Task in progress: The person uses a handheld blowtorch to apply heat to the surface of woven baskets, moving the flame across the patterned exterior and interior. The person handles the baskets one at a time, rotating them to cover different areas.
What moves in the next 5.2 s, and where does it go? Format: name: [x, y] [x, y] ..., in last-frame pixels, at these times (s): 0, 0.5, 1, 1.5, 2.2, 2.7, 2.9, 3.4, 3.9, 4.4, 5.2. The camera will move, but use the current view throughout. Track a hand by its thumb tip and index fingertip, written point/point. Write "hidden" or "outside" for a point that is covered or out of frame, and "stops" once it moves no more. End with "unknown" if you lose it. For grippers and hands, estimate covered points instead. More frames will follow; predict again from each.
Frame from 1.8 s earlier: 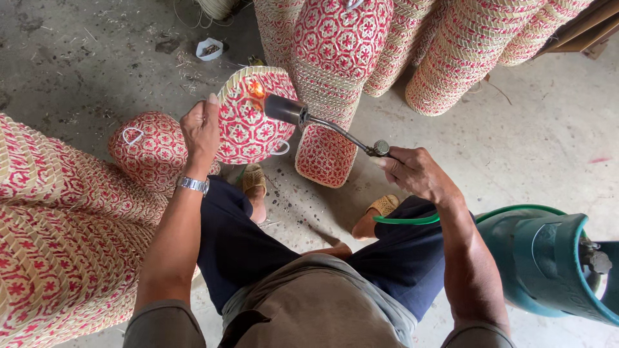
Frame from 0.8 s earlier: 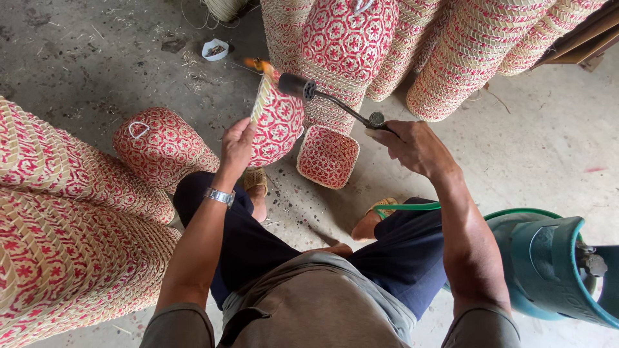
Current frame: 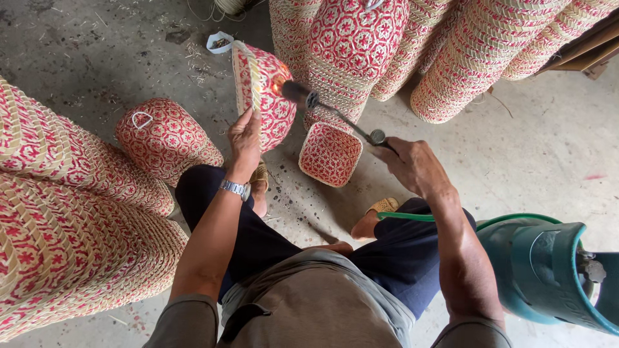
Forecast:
gas blowtorch with green hose: [344, 119] [342, 132] [344, 132] [339, 141] [371, 124] [385, 115] [386, 112] [372, 110] [352, 74] [360, 85] [382, 80]
red-patterned woven basket: [263, 97] [249, 90] [231, 85] [242, 89] [241, 73] [262, 87] [264, 99] [233, 68] [263, 84] [256, 88] [320, 133]
left hand: [257, 113]/[261, 105] [233, 103]/[238, 93] [207, 109]/[216, 107] [205, 116]/[215, 119] [185, 92]/[197, 82] [205, 82]/[213, 75] [235, 97]/[241, 91] [250, 118]/[256, 109] [270, 146]/[274, 140] [280, 149]/[283, 135] [289, 139]/[267, 111]
right hand: [374, 152]/[383, 155] [371, 164]/[376, 160] [369, 164]/[376, 163] [371, 169]/[379, 173] [397, 157]/[397, 176] [414, 146]/[407, 158] [416, 141]/[414, 158] [401, 138]/[406, 156] [375, 104]/[382, 121] [369, 129]/[378, 141] [373, 133]/[383, 143]

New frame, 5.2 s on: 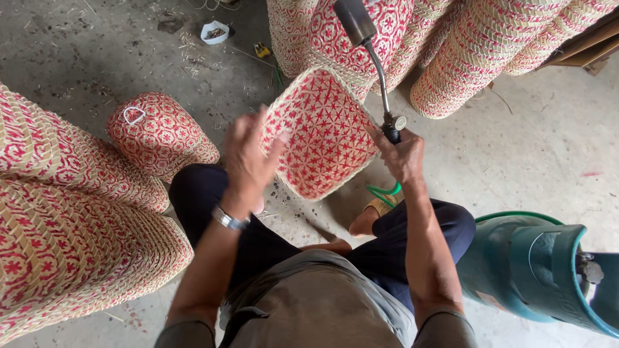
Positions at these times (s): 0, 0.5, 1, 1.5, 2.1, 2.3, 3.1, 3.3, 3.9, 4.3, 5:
gas blowtorch with green hose: [381, 77] [358, 90] [317, 145] [316, 136] [349, 119] [351, 99] [349, 80] [361, 88] [354, 112] [347, 123] [323, 135]
red-patterned woven basket: [317, 132] [309, 166] [296, 134] [292, 132] [279, 113] [270, 94] [269, 81] [258, 76] [248, 71] [258, 72] [278, 74]
left hand: [285, 139]/[262, 110] [269, 154]/[261, 163] [266, 156]/[263, 145] [269, 159]/[264, 149] [256, 144]/[251, 134] [249, 134]/[244, 123] [248, 127]/[243, 116] [242, 124]/[235, 117] [248, 121]/[241, 118] [257, 125]/[253, 119] [268, 130]/[262, 119]
right hand: [371, 132]/[381, 142] [369, 135]/[378, 141] [340, 181]/[340, 168] [340, 169]/[347, 164] [364, 146]/[378, 151] [370, 138]/[384, 142] [369, 117]/[385, 123] [378, 126]/[393, 133] [375, 151]/[387, 151] [370, 154]/[383, 152] [345, 158]/[358, 159]

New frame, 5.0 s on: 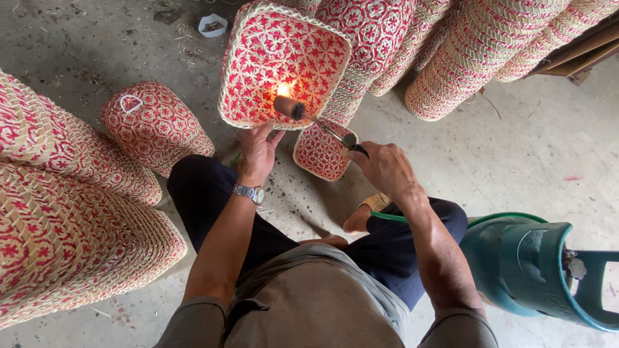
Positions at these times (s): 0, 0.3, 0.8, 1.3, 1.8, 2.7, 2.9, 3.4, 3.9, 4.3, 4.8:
gas blowtorch with green hose: [327, 129] [320, 127] [348, 115] [357, 121] [325, 118] [371, 68] [385, 59] [488, 44] [519, 36] [438, 45] [376, 75]
red-patterned woven basket: [283, 66] [303, 79] [306, 85] [285, 78] [309, 100] [300, 108] [310, 115] [347, 113] [356, 123] [279, 92] [151, 97]
left hand: [270, 122]/[265, 110] [282, 131]/[276, 124] [283, 133]/[281, 124] [274, 128]/[264, 117] [277, 134]/[278, 134] [276, 153]/[279, 152] [278, 161]/[284, 159] [299, 177]/[292, 169] [318, 205]/[286, 180] [287, 144]/[284, 132] [101, 116]/[93, 109]
right hand: [348, 152]/[360, 153] [349, 154]/[353, 154] [362, 147]/[371, 148] [372, 158]/[381, 163] [345, 151]/[354, 149] [358, 124]/[373, 128] [367, 115]/[379, 121] [430, 115]/[432, 119] [444, 108]/[440, 120] [406, 116]/[414, 115] [371, 137]/[382, 135]

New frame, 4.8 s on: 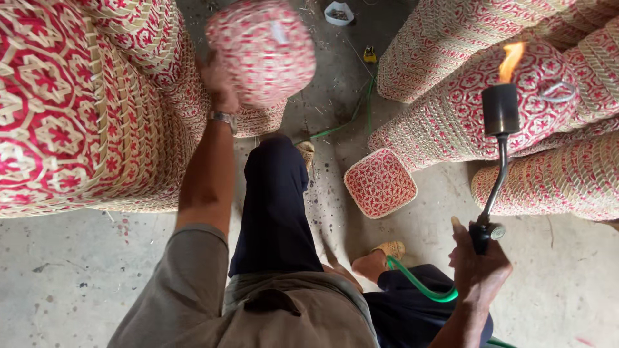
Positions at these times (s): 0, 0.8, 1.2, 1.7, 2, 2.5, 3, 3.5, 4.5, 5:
gas blowtorch with green hose: [502, 169] [461, 144] [450, 145] [457, 150] [543, 197] [600, 245] [571, 229] [572, 229] [534, 203] [408, 157]
red-patterned woven basket: [261, 52] [243, 60] [243, 59] [245, 58] [241, 65] stops
red-patterned woven basket: [380, 183] [380, 183] [380, 183] [380, 183] [380, 183] [380, 183] [363, 173] [327, 202] [375, 89] [398, 95]
left hand: [214, 48]/[210, 36] [247, 34]/[238, 20] [251, 39]/[240, 21] [266, 62]/[242, 20] [326, 96]/[327, 72] [375, 171]/[375, 157] [390, 168]/[398, 163] [329, 186]/[324, 178] [346, 126]/[350, 115] [359, 136]/[357, 116]
right hand: [458, 224]/[466, 225] [426, 195]/[439, 194] [419, 195]/[430, 194] [421, 198]/[434, 196] [471, 217]/[479, 218] [526, 241]/[516, 245] [514, 231]/[508, 233] [519, 235]/[509, 238] [484, 247]/[479, 248] [410, 207]/[418, 203]

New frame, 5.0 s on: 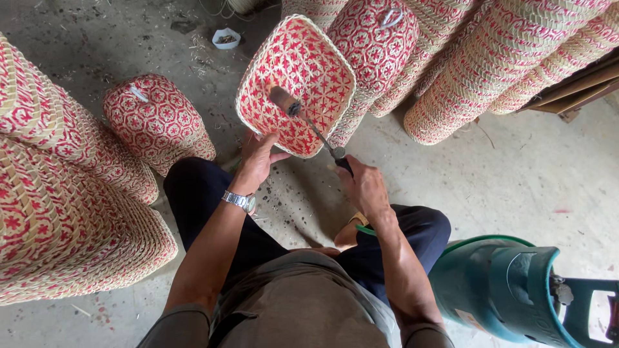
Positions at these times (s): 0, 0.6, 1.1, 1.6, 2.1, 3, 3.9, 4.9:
gas blowtorch with green hose: [315, 130] [332, 121] [339, 116] [360, 108] [358, 114] [329, 118] [330, 106] [392, 80]
red-patterned woven basket: [295, 87] [292, 83] [282, 85] [277, 83] [269, 93] [289, 114] [301, 110] [330, 125]
left hand: [276, 134]/[268, 119] [274, 133]/[265, 118] [273, 133]/[256, 119] [263, 129]/[244, 114] [244, 122]/[234, 100] [259, 132]/[257, 114] [278, 140]/[277, 135] [250, 159]/[258, 158]
right hand: [337, 169]/[343, 162] [349, 163]/[356, 160] [353, 160]/[363, 150] [372, 155]/[379, 160] [371, 159]/[373, 162] [349, 161]/[354, 160] [347, 155]/[353, 141] [383, 133]/[392, 144]

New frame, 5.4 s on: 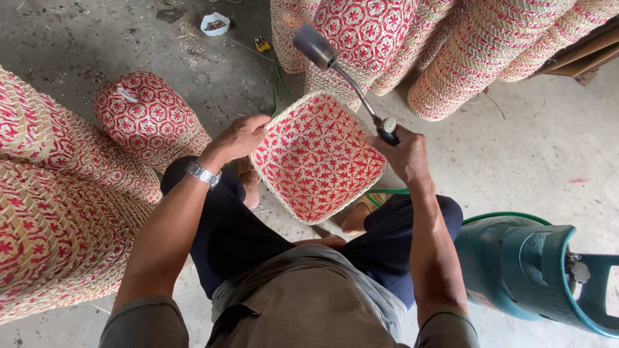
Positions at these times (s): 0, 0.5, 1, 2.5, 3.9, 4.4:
gas blowtorch with green hose: [354, 86] [319, 139] [315, 132] [345, 109] [330, 136] [320, 140]
red-patterned woven basket: [317, 158] [312, 138] [300, 134] [272, 117] [258, 87] [271, 90]
left hand: [263, 131]/[267, 120] [270, 164]/[270, 140] [275, 162]/[267, 144] [252, 157]/[238, 132] [247, 145]/[222, 126] [258, 147]/[234, 127]
right hand: [368, 139]/[383, 144] [339, 171]/[349, 170] [338, 168]/[347, 165] [364, 151]/[377, 154] [355, 166]/[364, 163] [338, 166]/[345, 166]

